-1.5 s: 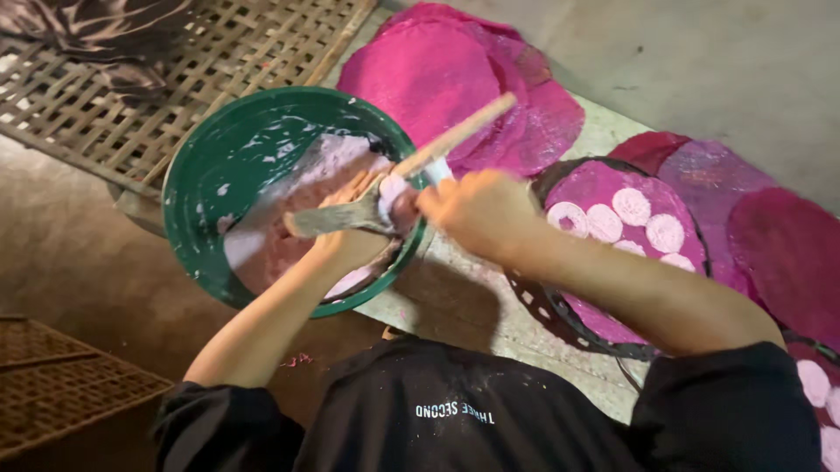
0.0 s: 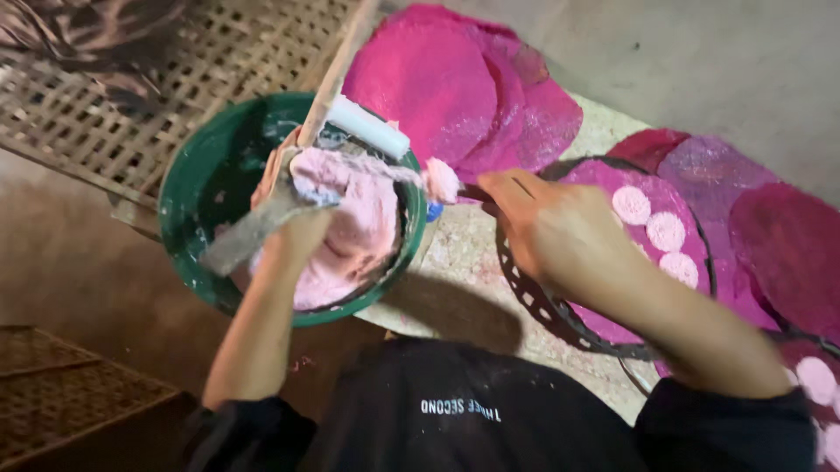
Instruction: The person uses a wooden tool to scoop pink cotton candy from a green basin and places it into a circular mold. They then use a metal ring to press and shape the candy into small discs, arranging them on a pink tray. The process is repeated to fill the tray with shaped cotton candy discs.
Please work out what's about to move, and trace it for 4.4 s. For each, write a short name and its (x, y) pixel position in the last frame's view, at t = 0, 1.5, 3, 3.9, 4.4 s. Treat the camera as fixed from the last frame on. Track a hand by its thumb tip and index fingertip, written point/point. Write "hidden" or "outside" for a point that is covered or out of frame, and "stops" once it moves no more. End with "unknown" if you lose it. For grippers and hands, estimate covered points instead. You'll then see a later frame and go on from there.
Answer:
wooden dough press with brass nozzle: (299, 184) (495, 281) (615, 205) (702, 235) (803, 329)
wooden spatula: (453, 187) (349, 228) stops
white ring mold: (564, 220) (564, 220) (564, 220) (574, 225) (595, 190)
left hand: (340, 169)/(315, 135) (497, 304)/(510, 281) (574, 129)/(585, 133) (556, 244)/(577, 189) (580, 220)/(605, 158)
right hand: (492, 211)/(478, 186) (612, 307)/(602, 235) (654, 236)/(629, 276) (730, 284)/(669, 253) (814, 389)/(731, 331)

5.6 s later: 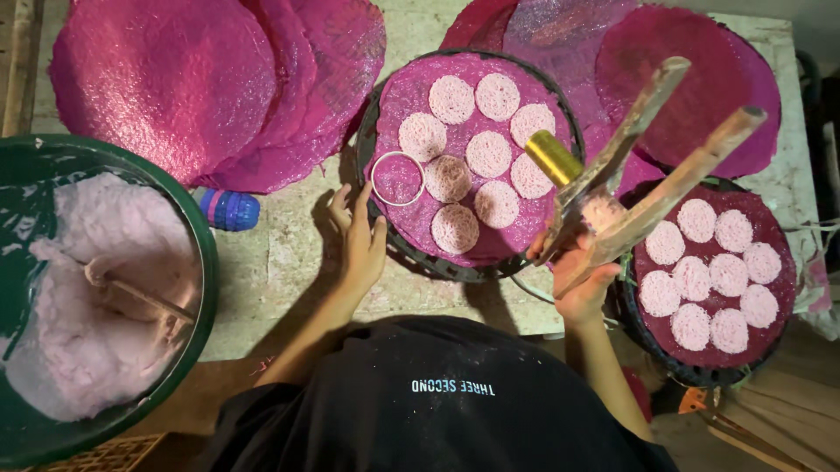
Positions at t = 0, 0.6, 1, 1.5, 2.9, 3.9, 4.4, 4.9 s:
wooden dough press with brass nozzle: (606, 212) (438, 174) (396, 167) (403, 144) (490, 152) (265, 90) stops
white ring mold: (396, 178) (396, 178) (396, 178) (396, 178) (397, 182) (318, 283) (353, 294) (353, 294)
pink mesh liner with dough discs: (470, 157) (475, 160) (475, 160) (475, 160) (475, 160) (475, 160) (475, 160) (498, 138)
large black woven tray: (470, 168) (474, 173) (474, 173) (474, 173) (474, 173) (474, 173) (474, 173) (499, 152)
left hand: (385, 219)/(370, 183) (309, 102)/(352, 94) (297, 117)/(313, 115) (307, 83)/(329, 90) (407, 217)/(386, 138) (334, 301)/(299, 248) (380, 222)/(375, 199) (415, 124)/(408, 99)
right hand: (622, 277)/(556, 225) (488, 174)/(480, 223) (443, 170)/(468, 220) (445, 158)/(447, 175) (530, 220)/(493, 214) (292, 145)/(318, 118) (541, 140)/(553, 125) (595, 189)/(604, 180)

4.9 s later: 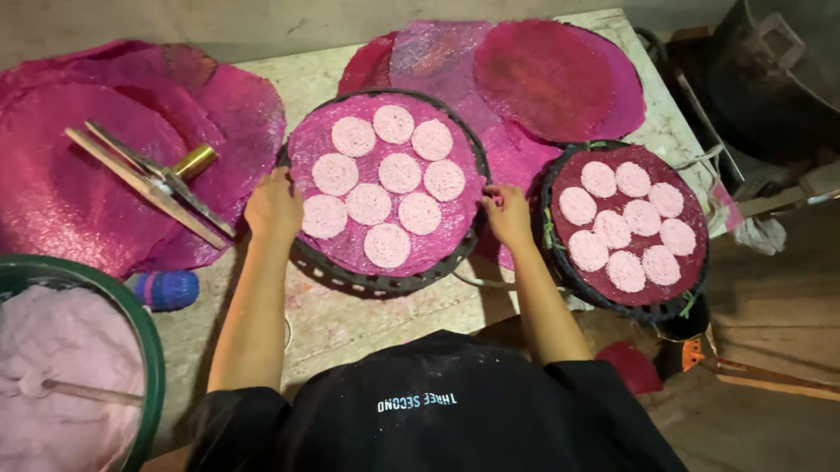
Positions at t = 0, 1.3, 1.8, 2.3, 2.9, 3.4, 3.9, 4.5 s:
pink mesh liner with dough discs: (383, 181) (364, 198) stops
large black woven tray: (383, 193) (368, 205) stops
blue plastic cap: (177, 290) (165, 318) (400, 311) (469, 327) (466, 289) (482, 282) (410, 252) (208, 277)
red plastic cap: (147, 290) (140, 312) (422, 309) (598, 312) (609, 310) stops
blue plastic cap: hidden hidden (430, 309) (610, 317) (617, 180) (610, 172) stops
dark blue plastic cap: hidden hidden hidden (488, 328) (490, 287) (510, 271) (701, 242) (708, 243)
left hand: (299, 189)/(286, 171) (189, 315)/(146, 309) (410, 307)/(420, 278) (468, 309)/(482, 305) (461, 272)/(478, 270) (484, 263)/(491, 254) (403, 240)/(419, 229) (185, 281)/(203, 265)
right hand: (483, 200)/(488, 190) (429, 221)/(425, 216) (404, 338)/(408, 284) (581, 329)/(603, 288) (593, 193)/(628, 166) (515, 279)/(499, 256) (700, 246)/(705, 243) (584, 175)/(617, 150)

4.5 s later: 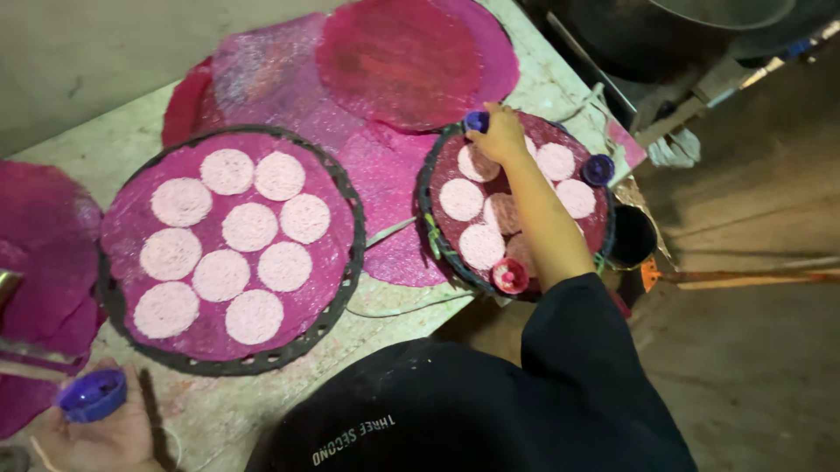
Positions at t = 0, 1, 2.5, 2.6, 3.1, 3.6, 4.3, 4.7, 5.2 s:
pink mesh liner with dough discs: (230, 246) (230, 246) (230, 246) (230, 246) (230, 246) (230, 246) (231, 257) (229, 255) (273, 235)
black woven rack with green string: hidden (494, 110) (518, 186) (514, 186) (509, 188) (503, 211) stops
blue plastic cap: (93, 395) (88, 397) (101, 418) stops
blue plastic cap: (476, 122) (435, 155) stops
left hand: (56, 415)/(77, 386) (108, 382)/(58, 395) (448, 208)/(436, 181) (443, 212)/(431, 185) (366, 224)/(354, 201) (113, 329)/(103, 322) (141, 287)/(135, 293) (143, 283)/(133, 280) (170, 240)/(172, 237)
right hand: (464, 134)/(486, 97) (513, 50)/(512, 46) (609, 199)/(616, 187) (597, 200)/(605, 187) (555, 191)/(576, 169) (317, 202)/(320, 191) (306, 194)/(310, 190) (309, 194)/(314, 184) (354, 161)/(358, 159)

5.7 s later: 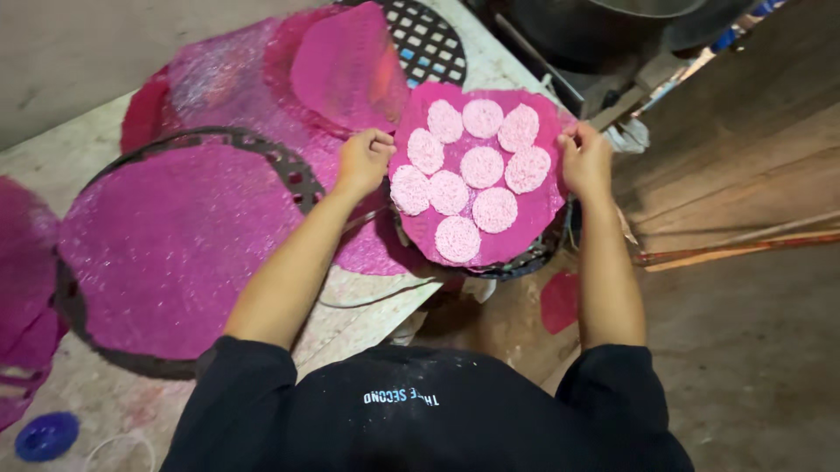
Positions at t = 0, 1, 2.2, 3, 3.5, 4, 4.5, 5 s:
wooden dough press with brass nozzle: (16, 380) (16, 380) (16, 380) (16, 380) (16, 380) outside (9, 458) outside
white ring mold: (121, 456) (121, 456) (121, 456) (121, 456) outside (119, 352) (15, 446) (15, 446)
pink mesh liner with dough discs: (475, 174) (489, 182) (486, 180) (355, 286) (355, 286) (355, 286) (355, 286) hidden
large black woven tray: (190, 252) (216, 263) (198, 267) (190, 302) (96, 348) stops
blue plastic cap: (47, 437) (47, 437) (47, 437) (47, 437) outside outside stops
left hand: (393, 149)/(391, 145) (140, 360)/(129, 346) (146, 354)/(133, 339) outside outside outside outside outside
right hand: (560, 135)/(566, 135) (584, 175)/(592, 173) (576, 168)/(582, 170) (279, 239)/(279, 216) outside (151, 360)/(117, 351) outside outside

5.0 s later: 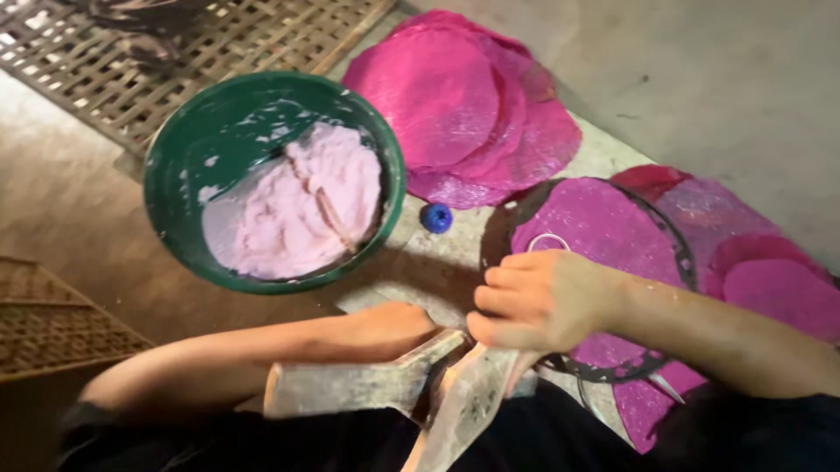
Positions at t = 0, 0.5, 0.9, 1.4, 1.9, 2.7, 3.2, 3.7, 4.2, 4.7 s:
wooden dough press with brass nozzle: (427, 383) (356, 327) (290, 214) (221, 193) (223, 192) (215, 197) (211, 200) (205, 196) (194, 187) (226, 186)
wooden spatula: (333, 219) (333, 219) (333, 219) (356, 132) (345, 136) (309, 168) (292, 210) (294, 165) (264, 187) (358, 196)
left hand: (438, 396)/(457, 359) (302, 358)/(312, 322) (288, 256)/(299, 236) (239, 216)/(199, 188) (243, 216)/(203, 189) (234, 216)/(192, 190) (227, 217)/(188, 196) (227, 218)/(182, 194) (220, 214)/(182, 195) (250, 190)/(213, 168)
right hand: (502, 392)/(478, 325) (464, 358)/(472, 339) (379, 148)/(379, 112) (397, 141)/(399, 137) (381, 138)/(360, 136) (349, 173)/(324, 165) (315, 218)/(302, 210) (316, 186)/(305, 166) (312, 203)/(286, 188) (408, 194)/(381, 186)

